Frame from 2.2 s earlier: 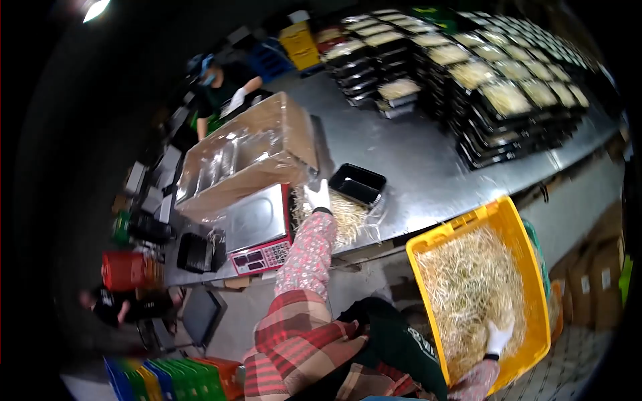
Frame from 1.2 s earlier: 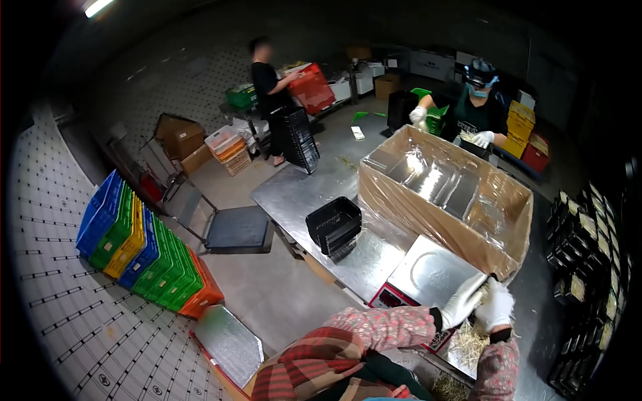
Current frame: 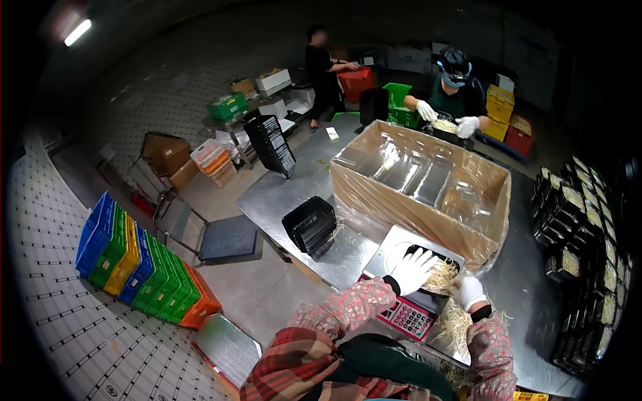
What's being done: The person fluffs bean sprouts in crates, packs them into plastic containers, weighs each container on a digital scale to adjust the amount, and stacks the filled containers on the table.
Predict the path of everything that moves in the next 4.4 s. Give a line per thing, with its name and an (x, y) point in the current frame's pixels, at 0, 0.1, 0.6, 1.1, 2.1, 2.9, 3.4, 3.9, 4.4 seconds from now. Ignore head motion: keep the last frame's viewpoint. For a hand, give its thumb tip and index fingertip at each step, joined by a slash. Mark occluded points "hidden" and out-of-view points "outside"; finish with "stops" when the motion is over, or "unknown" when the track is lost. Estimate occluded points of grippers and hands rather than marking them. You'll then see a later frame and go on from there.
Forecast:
black plastic tray: (433, 271) (433, 271) (433, 271) (433, 271) (435, 270) (435, 269) (431, 269) (434, 272) (452, 269)
handful of bean sprouts: (439, 274) (439, 274) (433, 271) (433, 271) (445, 274) (435, 269) (430, 270) (435, 275) (453, 270)
left hand: (426, 275)/(434, 259) (426, 274)/(434, 259) (380, 228)/(382, 215) (383, 242)/(387, 233) (437, 284)/(442, 263) (412, 285)/(410, 244) (428, 283)/(435, 259) (435, 278)/(442, 258) (460, 289)/(478, 261)
right hand: (452, 288)/(454, 286) (461, 285)/(465, 283) (496, 316)/(498, 316) (450, 265)/(451, 257) (461, 283)/(461, 283) (447, 266)/(453, 248) (429, 270)/(438, 260) (455, 262)/(464, 252) (468, 304)/(492, 285)

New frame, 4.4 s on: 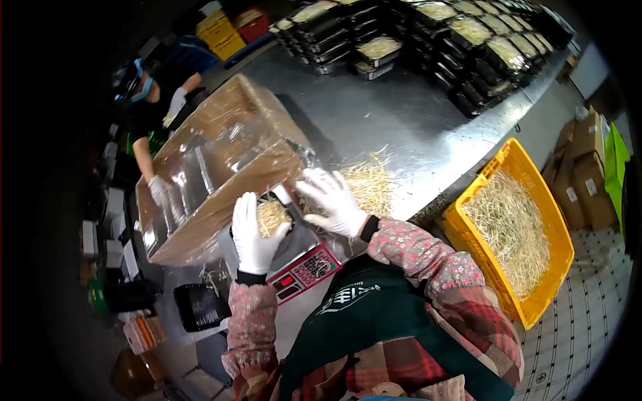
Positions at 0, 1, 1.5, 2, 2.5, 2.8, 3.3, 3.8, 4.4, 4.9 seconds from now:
black plastic tray: (267, 219) (262, 227) stops
handful of bean sprouts: (269, 218) (262, 227) (262, 227) (262, 227) (262, 227) (262, 227) (257, 234) (266, 221) (270, 224) (260, 229)
left hand: (287, 227)/(261, 197) (360, 200)/(359, 171) (363, 195)/(352, 167) (337, 196)/(341, 178) (357, 229)/(351, 215) (289, 251)/(285, 239) (238, 235)/(228, 221) (253, 233)/(246, 219) (261, 224)/(254, 214) (232, 231)/(220, 220)
right hand: (313, 220)/(306, 185) (379, 163)/(375, 143) (386, 197)/(380, 162) (383, 151)/(384, 144) (359, 177)/(363, 158) (352, 165)/(351, 153) (257, 234)/(244, 222) (296, 179)/(290, 175) (276, 209)/(258, 204) (327, 174)/(326, 167)

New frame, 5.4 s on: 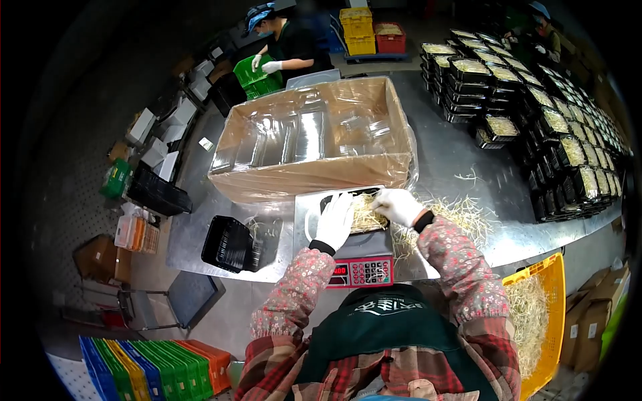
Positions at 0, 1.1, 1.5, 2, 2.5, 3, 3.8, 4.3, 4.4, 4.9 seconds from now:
clear plastic lid: hidden hidden hidden (362, 142) (324, 175) (311, 211) (273, 222) (321, 209) (342, 206) (318, 208)
left hand: (351, 213)/(350, 199) (353, 203)/(353, 192) (359, 208)/(358, 203) (365, 207)/(362, 194) (309, 168)/(306, 156) (292, 198)/(299, 194) (260, 208)/(260, 200) (315, 202)/(318, 198) (324, 201)/(335, 194) (298, 199)/(308, 194)
right hand: (377, 209)/(375, 204) (397, 192)/(399, 172) (353, 198)/(362, 192) (371, 139)/(373, 139) (340, 184)/(335, 174) (385, 193)/(384, 178) (372, 231)/(376, 227) (372, 222)/(367, 196) (373, 222)/(368, 200) (439, 201)/(440, 197)

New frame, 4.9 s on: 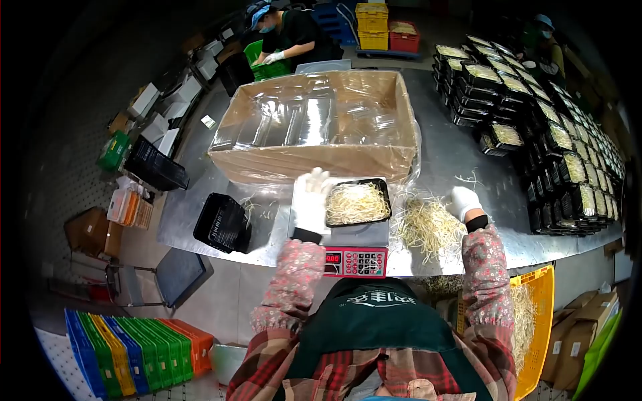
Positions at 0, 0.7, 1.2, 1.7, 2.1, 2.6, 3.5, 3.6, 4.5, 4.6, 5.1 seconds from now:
black plastic tray: (356, 203) (356, 204) (354, 204) (353, 204) (349, 207) (369, 220) (506, 128) stops
clear plastic lid: (317, 193) (356, 203) (354, 201) (352, 201) (349, 204) (368, 219) (507, 127) stops
handful of bean sprouts: (356, 203) (356, 204) (354, 204) (353, 204) (346, 208) (369, 220) (507, 127) (507, 127) (501, 122) (501, 123) (510, 123)
left hand: (299, 181)/(310, 177) (328, 191)/(326, 188) (328, 201)/(327, 196) (324, 219)/(324, 221) (353, 219)/(363, 225) (364, 230)/(365, 239) (423, 207)/(424, 210) (426, 206)/(427, 209) (437, 192)/(438, 196) (434, 192)/(435, 194) (303, 206)/(278, 197)
right hand: (439, 198)/(441, 195) (376, 182)/(377, 179) (378, 187)/(383, 188) (379, 217)/(387, 217) (324, 193)/(332, 167) (391, 206)/(389, 206) (494, 149)/(491, 148) (477, 149)/(474, 148) (505, 117)/(509, 111) (505, 118)/(509, 112) (503, 135)/(513, 118)

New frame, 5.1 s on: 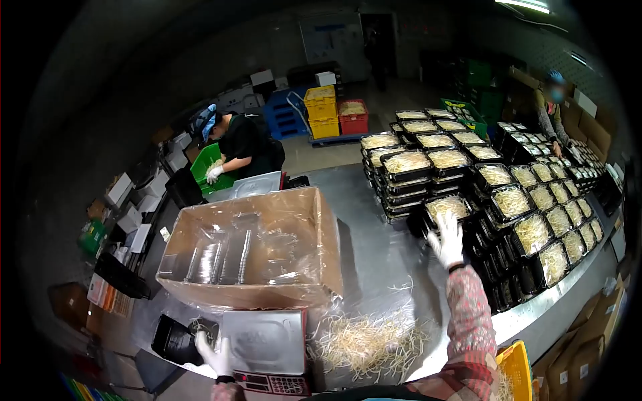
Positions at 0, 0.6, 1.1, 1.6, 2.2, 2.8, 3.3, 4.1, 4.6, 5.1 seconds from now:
black plastic tray: (175, 340) (170, 334) (246, 294) (390, 324) stops
left hand: (223, 341)/(201, 333) (171, 339)/(169, 340) (242, 338)/(244, 332) (391, 352)/(406, 341) outside outside (481, 397)/(490, 381) outside/(485, 400) outside/(471, 398) outside/(473, 392)
right hand: (430, 236)/(440, 213) (406, 386)/(425, 369) (400, 393)/(427, 382) outside outside outside outside outside outside outside

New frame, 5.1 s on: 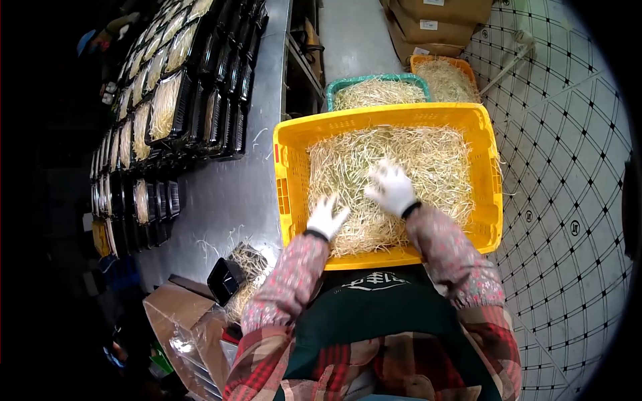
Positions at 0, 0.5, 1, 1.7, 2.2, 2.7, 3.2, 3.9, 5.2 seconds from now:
left hand: (346, 213)/(332, 194) (351, 250)/(337, 208) (358, 224)/(350, 206) (337, 210)/(333, 204) (346, 203)/(348, 197) (366, 200)/(361, 192) (352, 247)/(340, 203) (340, 214)/(331, 189) (369, 201)/(371, 181)
right hand: (372, 194)/(374, 172) (382, 236)/(358, 215) (407, 232)/(413, 193) (403, 211)/(412, 184) (400, 209)/(398, 190) (382, 208)/(389, 188) (403, 210)/(409, 161) (424, 193)/(426, 176) (429, 163)/(425, 155)

